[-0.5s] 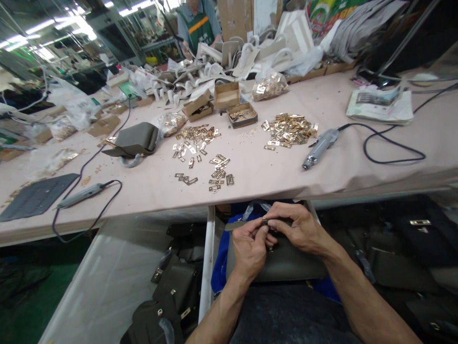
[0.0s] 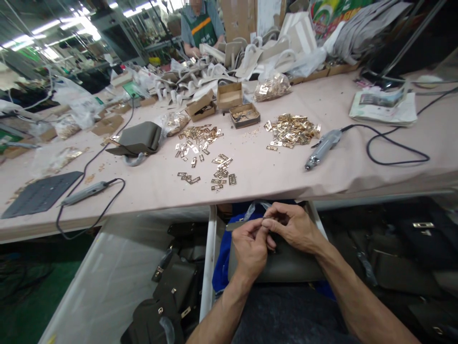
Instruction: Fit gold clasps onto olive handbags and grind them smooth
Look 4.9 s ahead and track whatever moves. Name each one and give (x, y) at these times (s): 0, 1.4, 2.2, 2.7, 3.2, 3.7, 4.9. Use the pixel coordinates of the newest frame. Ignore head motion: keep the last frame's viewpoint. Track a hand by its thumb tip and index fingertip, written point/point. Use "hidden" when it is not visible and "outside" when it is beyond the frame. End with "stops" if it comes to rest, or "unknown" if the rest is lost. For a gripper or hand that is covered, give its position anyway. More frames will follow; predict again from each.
olive handbag: (275, 255) (273, 254) (268, 251) stops
gold clasp: (264, 222) (264, 218) (258, 214) (256, 214) (256, 214) (258, 212) (262, 216)
gold slotted backing plate: hidden hidden hidden (228, 178) (245, 170) (257, 181) (262, 215)
left hand: (270, 222)/(272, 223) (271, 221)/(273, 220) (263, 220)/(265, 218) (260, 218)/(260, 218) (259, 219)/(261, 216) (262, 215)/(263, 214) (265, 215)/(268, 210)
right hand: (264, 221)/(267, 224) (265, 213)/(267, 217) (254, 193)/(260, 203) (230, 184)/(232, 177) (244, 171)/(243, 172) (262, 187)/(254, 179) (260, 207)/(259, 208)

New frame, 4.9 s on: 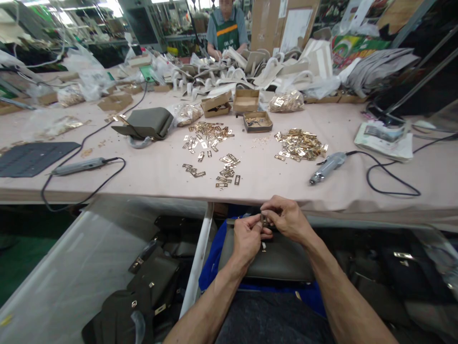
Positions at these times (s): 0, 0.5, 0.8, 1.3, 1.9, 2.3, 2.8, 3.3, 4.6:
left hand: (268, 220)/(270, 215) (266, 220)/(269, 216) (266, 224)/(273, 223) (270, 226)/(274, 212) (269, 226)/(273, 214) (269, 224)/(275, 216) (270, 226)/(275, 221) (270, 222)/(269, 223) (265, 221)/(265, 225)
right hand: (264, 211)/(262, 212) (266, 213)/(261, 211) (269, 221)/(261, 217) (275, 221)/(267, 217) (277, 222)/(269, 215) (273, 217)/(267, 214) (272, 218)/(267, 215) (264, 217)/(264, 219) unknown

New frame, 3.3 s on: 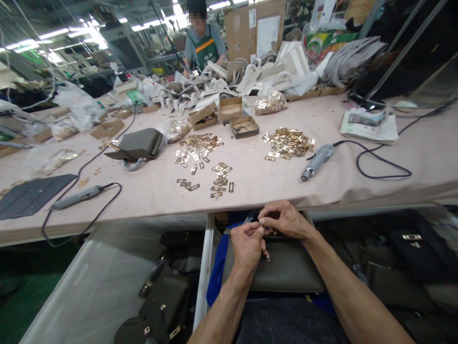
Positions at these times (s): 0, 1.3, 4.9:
grey corded rotary tool: (317, 161) hidden (279, 129)

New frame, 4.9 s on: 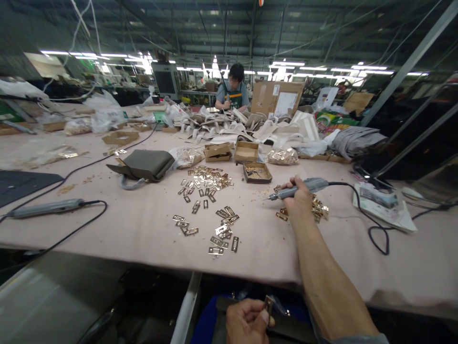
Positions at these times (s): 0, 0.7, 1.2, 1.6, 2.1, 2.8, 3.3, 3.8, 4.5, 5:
olive handbag: hidden outside outside outside outside (265, 338) (266, 325) (266, 324) outside outside
gold clasp: hidden (270, 313) (268, 313) (268, 318) (277, 323) (273, 304) (272, 298) (269, 296) stops
gold slotted backing plate: hidden (270, 313) (268, 313) (268, 318) (277, 323) (273, 304) (272, 298) (269, 296) stops
grey corded rotary tool: (299, 189) (354, 296) (328, 295) (302, 306) (349, 327) (295, 186) (289, 189) (298, 190) (345, 305) (336, 313)
right hand: (295, 173)/(298, 178) (315, 274)/(323, 273) (291, 276)/(300, 276) (262, 297)/(272, 291) outside/(302, 339) (290, 172)/(295, 178) (287, 174)/(289, 182) (293, 174)/(296, 181) (326, 286)/(332, 279) (312, 294)/(319, 289)

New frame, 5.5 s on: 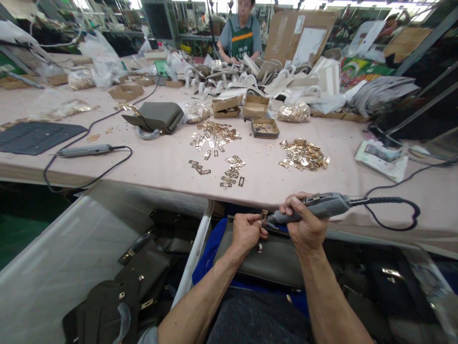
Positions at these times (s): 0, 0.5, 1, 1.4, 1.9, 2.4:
grey corded rotary tool: (311, 209) (305, 210) (295, 214) (302, 209) (292, 211) (353, 207)
left hand: (261, 222)/(267, 217) (261, 223)/(269, 220) (261, 224)/(269, 223) (261, 223)/(269, 222) (260, 224)/(268, 225) (270, 227)/(270, 224)
right hand: (293, 199)/(298, 199) (279, 201)/(282, 202) (267, 216)/(271, 213) (278, 198)/(283, 199) (262, 211)/(267, 210) (340, 210)/(338, 198)

